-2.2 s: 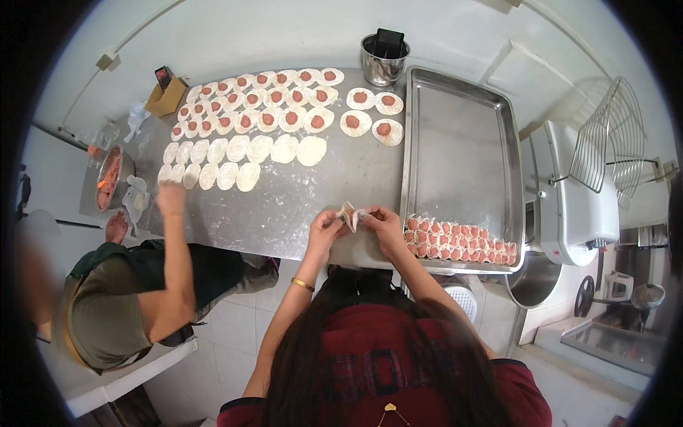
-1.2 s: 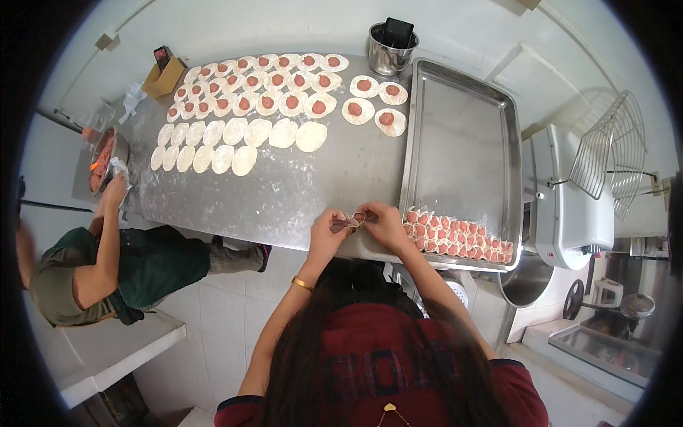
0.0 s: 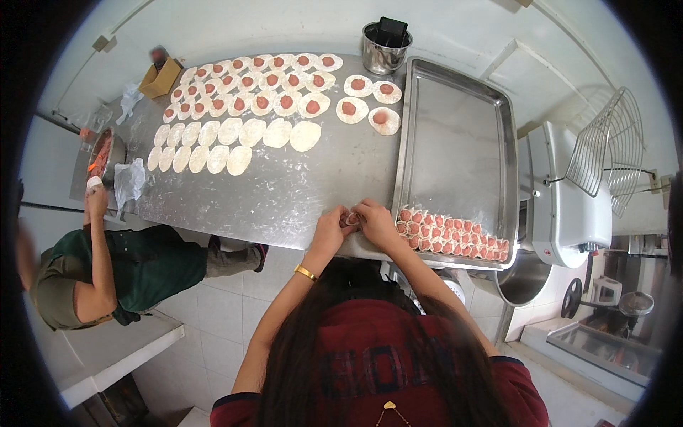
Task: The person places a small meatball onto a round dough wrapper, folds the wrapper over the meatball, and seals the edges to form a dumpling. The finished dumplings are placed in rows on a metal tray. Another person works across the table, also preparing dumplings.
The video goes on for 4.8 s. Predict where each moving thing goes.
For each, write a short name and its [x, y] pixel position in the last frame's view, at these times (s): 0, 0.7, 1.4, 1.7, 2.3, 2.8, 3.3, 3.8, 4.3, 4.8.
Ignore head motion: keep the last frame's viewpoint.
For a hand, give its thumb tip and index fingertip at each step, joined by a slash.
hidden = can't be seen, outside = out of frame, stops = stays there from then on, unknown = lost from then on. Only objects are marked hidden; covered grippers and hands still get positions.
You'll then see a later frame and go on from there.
meat-filled dumpling: [350, 219] [355, 213] [353, 206] [353, 206] [430, 203] [483, 219] [480, 229] stops
dough wrapper with meatball: [352, 110] [352, 110] [352, 110] [352, 110] [352, 110] [342, 116] [356, 178] [358, 192] [355, 192] [353, 200]
left hand: [355, 225]/[348, 215] [355, 218]/[349, 211] [350, 212]/[349, 204] [348, 213]/[346, 204] [338, 140]/[332, 139] [326, 122]/[317, 126] [336, 191]/[327, 191] [338, 201]/[330, 200] [334, 197]/[327, 193] [331, 196]/[337, 191]
right hand: [360, 220]/[355, 212] [366, 217]/[358, 205] [363, 209]/[356, 197] [359, 212]/[356, 199] [430, 213]/[430, 195] [480, 224]/[479, 211] [479, 236]/[472, 223] [484, 227]/[475, 220] [486, 227]/[477, 218] [379, 196]/[376, 188]

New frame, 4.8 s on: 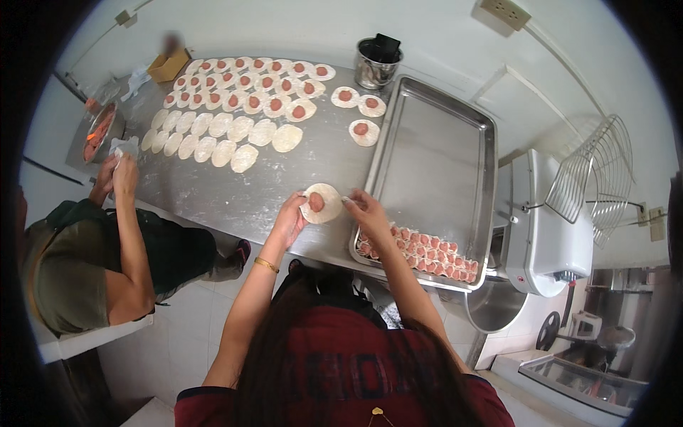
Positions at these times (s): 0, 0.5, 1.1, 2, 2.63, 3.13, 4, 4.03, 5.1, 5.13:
dough wrapper with meatball: [320, 203] [309, 213] [301, 204] [308, 222] [311, 223] [313, 224] [317, 227] [317, 226] [294, 210] [297, 205]
left hand: [303, 198]/[310, 195] [295, 214]/[300, 210] [295, 211]/[295, 206] [311, 231]/[304, 219] [314, 234]/[311, 223] [316, 234]/[310, 224] [318, 236]/[313, 228] [318, 236]/[312, 227] [299, 217]/[298, 205] [301, 211]/[300, 201]
right hand: [348, 203]/[347, 195] [326, 218]/[323, 209] [315, 212]/[315, 205] [320, 227]/[316, 217] [323, 226]/[318, 219] [328, 226]/[320, 221] [330, 230]/[324, 221] [329, 229]/[323, 221] [324, 232]/[311, 221] [326, 231]/[313, 220]

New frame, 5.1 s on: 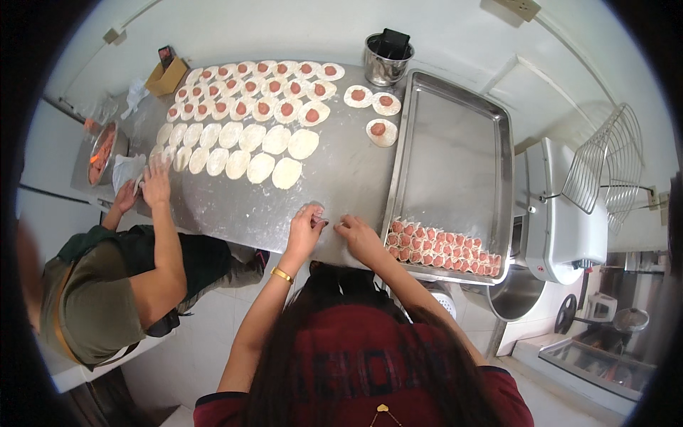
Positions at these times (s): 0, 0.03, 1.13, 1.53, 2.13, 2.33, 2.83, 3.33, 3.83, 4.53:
dough wrapper with meatball: [318, 218] [320, 212] [479, 244] [477, 243] [475, 243] [476, 244] [484, 246] stops
dough wrapper with meatball: [381, 131] [381, 131] [380, 129] [376, 137] [348, 217] [347, 217] [343, 214] [332, 218] stops
left hand: [322, 223]/[320, 212] [324, 217]/[321, 207] [357, 133]/[347, 133] [357, 140]/[344, 145] [315, 215]/[312, 216] [319, 216]/[315, 214] [318, 212]/[321, 207] [316, 223]/[314, 221] [324, 225]/[324, 212] [324, 230]/[321, 220]
right hand: [349, 237]/[335, 226] [351, 236]/[337, 225] [477, 253]/[473, 240] [476, 249]/[470, 237] [475, 246]/[469, 235] [476, 247]/[473, 238] [374, 217]/[370, 203] [346, 217]/[345, 212] [341, 225]/[338, 215] [345, 222]/[344, 212]

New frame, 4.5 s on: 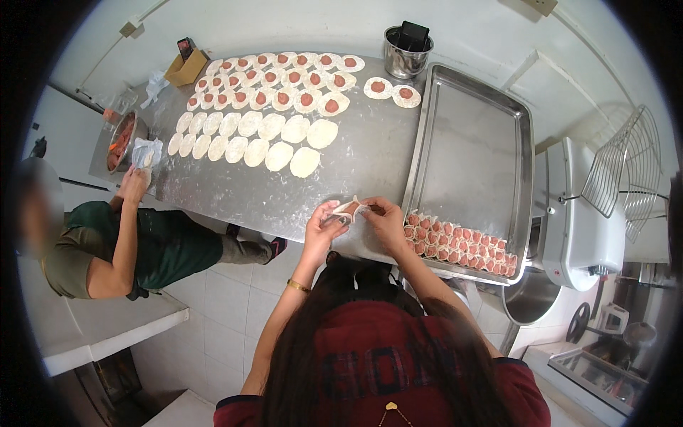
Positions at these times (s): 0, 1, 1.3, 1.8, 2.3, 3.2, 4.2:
dough wrapper with meatball: [350, 209] [356, 227] [357, 229] [361, 228] [366, 223] [369, 206] [490, 239]
left hand: [341, 220]/[338, 210] [358, 234]/[351, 225] [359, 235]/[350, 226] [359, 234]/[354, 223] [361, 228]/[359, 216] [365, 213]/[363, 202] [359, 101]/[349, 101]
right hand: [362, 213]/[361, 203] [367, 225]/[361, 218] [366, 230]/[359, 222] [368, 225]/[366, 219] [378, 227]/[372, 215] [378, 209]/[375, 200] [482, 249]/[491, 228]

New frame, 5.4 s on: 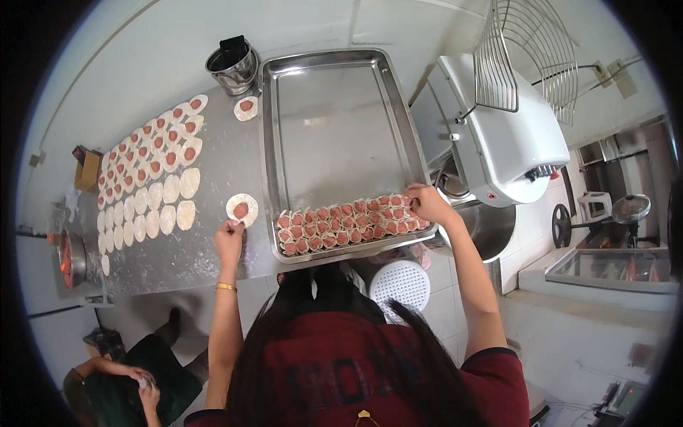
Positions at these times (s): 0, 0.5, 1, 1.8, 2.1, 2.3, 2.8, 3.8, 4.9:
dough wrapper with meatball: [242, 210] [243, 218] [239, 222] [223, 237] [224, 238] [225, 236] [220, 236] [229, 245] [238, 242]
left hand: [239, 225]/[236, 226] [239, 232]/[236, 233] [237, 231]/[234, 227] [233, 242]/[227, 232] [234, 243]/[228, 231] [235, 245]/[229, 229] [236, 240]/[233, 233] [250, 248]/[241, 240] [261, 244]/[251, 239]
right hand: [417, 204]/[404, 193] [415, 204]/[396, 193] [375, 187]/[359, 172] [253, 224]/[255, 218] [256, 223]/[259, 218] [255, 222]/[256, 219] [248, 232]/[245, 223] [258, 239]/[251, 229] [267, 237]/[260, 232]

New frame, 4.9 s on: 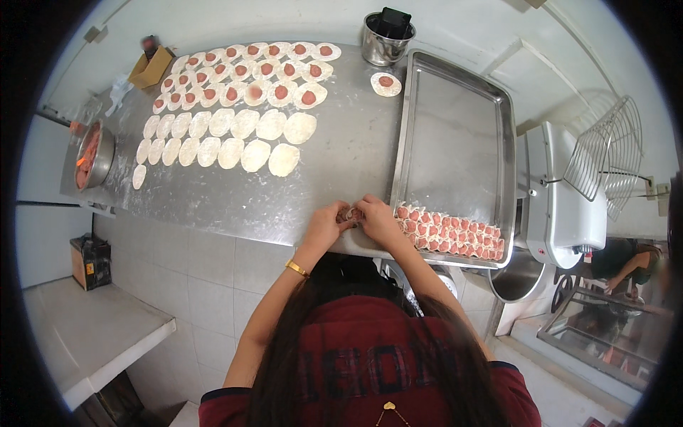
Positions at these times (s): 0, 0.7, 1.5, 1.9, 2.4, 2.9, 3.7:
dough wrapper with meatball: [351, 215] [354, 212] [355, 209] [348, 210] [360, 210] [503, 216] [496, 229]
left hand: [354, 221]/[345, 212] [350, 218]/[344, 208] [349, 214]/[346, 207] [342, 211]/[343, 204] [348, 205]/[356, 199] [322, 215]/[326, 211] [345, 226]/[345, 217]
right hand: [363, 216]/[356, 208] [363, 214]/[358, 206] [364, 211]/[357, 203] [357, 215]/[349, 202] [359, 216]/[360, 201] [500, 220]/[496, 211] [493, 235]/[490, 228]

